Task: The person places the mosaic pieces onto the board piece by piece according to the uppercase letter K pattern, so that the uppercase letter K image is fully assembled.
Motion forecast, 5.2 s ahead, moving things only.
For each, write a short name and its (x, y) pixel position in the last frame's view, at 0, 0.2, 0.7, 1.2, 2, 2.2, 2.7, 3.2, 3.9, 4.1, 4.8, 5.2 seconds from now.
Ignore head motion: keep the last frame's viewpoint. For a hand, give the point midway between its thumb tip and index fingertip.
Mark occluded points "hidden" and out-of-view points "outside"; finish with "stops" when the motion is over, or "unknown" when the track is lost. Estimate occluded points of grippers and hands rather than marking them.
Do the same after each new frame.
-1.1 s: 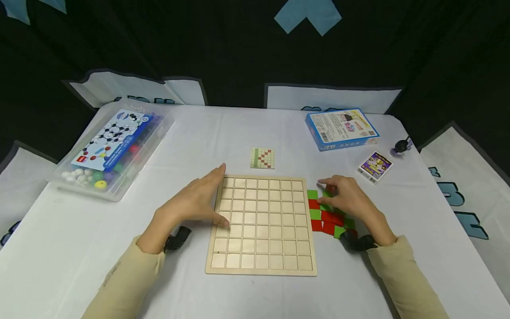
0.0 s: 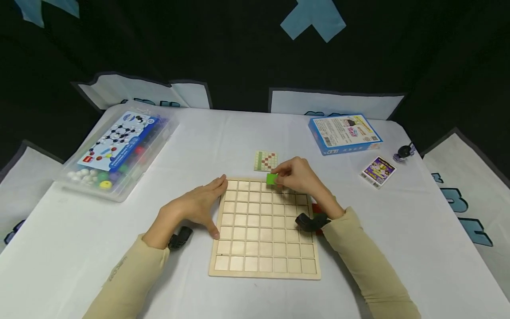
green square mosaic tile: (272, 179) (251, 182) (243, 185) stops
green square mosaic tile: (331, 199) (331, 199) (331, 199) (331, 199) (331, 199) (331, 200) (332, 200) (332, 199) (326, 169) (311, 161) (243, 185) (242, 194)
right hand: (268, 176) (248, 179) (238, 183) (241, 182) (318, 182) (322, 189) (326, 199) (324, 197) (322, 167) (307, 160) (240, 181) (237, 189)

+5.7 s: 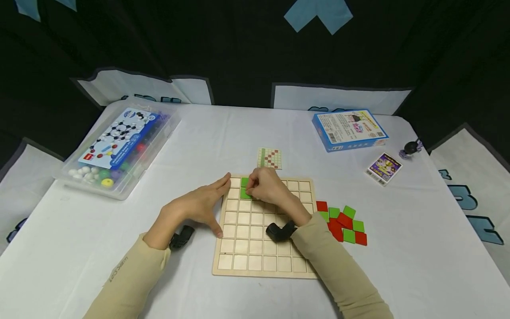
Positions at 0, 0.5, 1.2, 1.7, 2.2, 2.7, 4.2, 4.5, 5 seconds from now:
green square mosaic tile: (334, 213) (334, 213) (334, 213) (334, 213) (334, 213) (334, 213) (339, 199) (339, 197) (334, 193)
right hand: (240, 192) (246, 184) (295, 170) (329, 180) (330, 192) (325, 204) (327, 199) (326, 194) (321, 190)

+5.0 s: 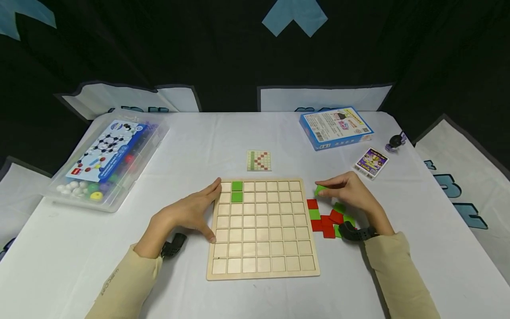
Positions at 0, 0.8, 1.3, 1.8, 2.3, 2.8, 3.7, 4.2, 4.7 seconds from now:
green square mosaic tile: (320, 191) (263, 179) (235, 204) (234, 210) stops
right hand: (310, 189) (256, 177) (228, 199) (226, 207) (231, 207) (231, 212) (229, 209) (230, 209) (248, 201)

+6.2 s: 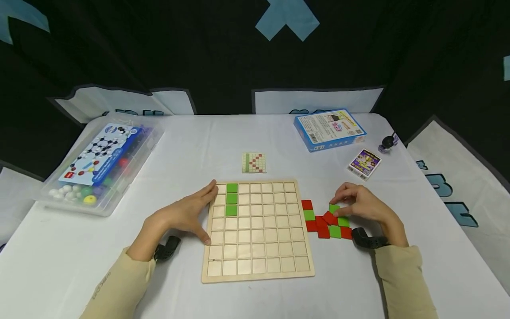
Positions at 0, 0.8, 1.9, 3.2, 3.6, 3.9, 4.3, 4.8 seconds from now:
green square mosaic tile: (334, 209) (337, 202) (292, 181) (230, 222) stops
right hand: (325, 208) (328, 203) (288, 179) (227, 222) (229, 217) (237, 213) (272, 204) (315, 206)

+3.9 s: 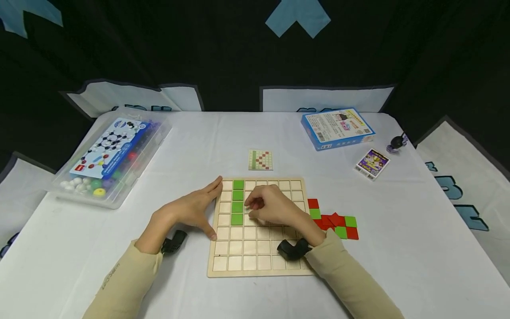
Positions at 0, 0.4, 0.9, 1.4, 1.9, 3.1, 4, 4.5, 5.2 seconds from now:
green square mosaic tile: (351, 222) (351, 222) (351, 222) (351, 222) (350, 221) (353, 206) (352, 204) (349, 201) (349, 197)
right hand: (243, 210) (278, 202) (321, 205) (336, 213) (340, 216) (346, 204) (339, 202) (338, 197) (340, 195)

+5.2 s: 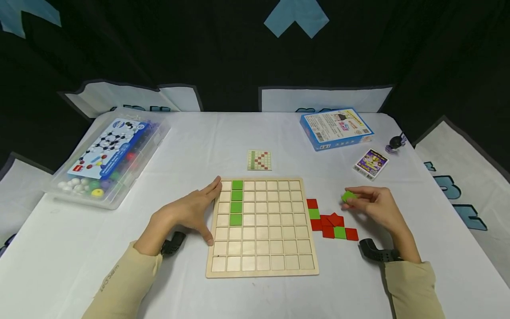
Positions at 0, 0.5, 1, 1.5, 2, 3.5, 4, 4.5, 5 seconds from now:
green square mosaic tile: (348, 197) (343, 195) (328, 192) (287, 193) (257, 203) (233, 233) stops
right hand: (339, 195) (335, 194) (320, 190) (282, 191) (252, 200) (235, 229) (241, 229) (245, 225) (261, 209)

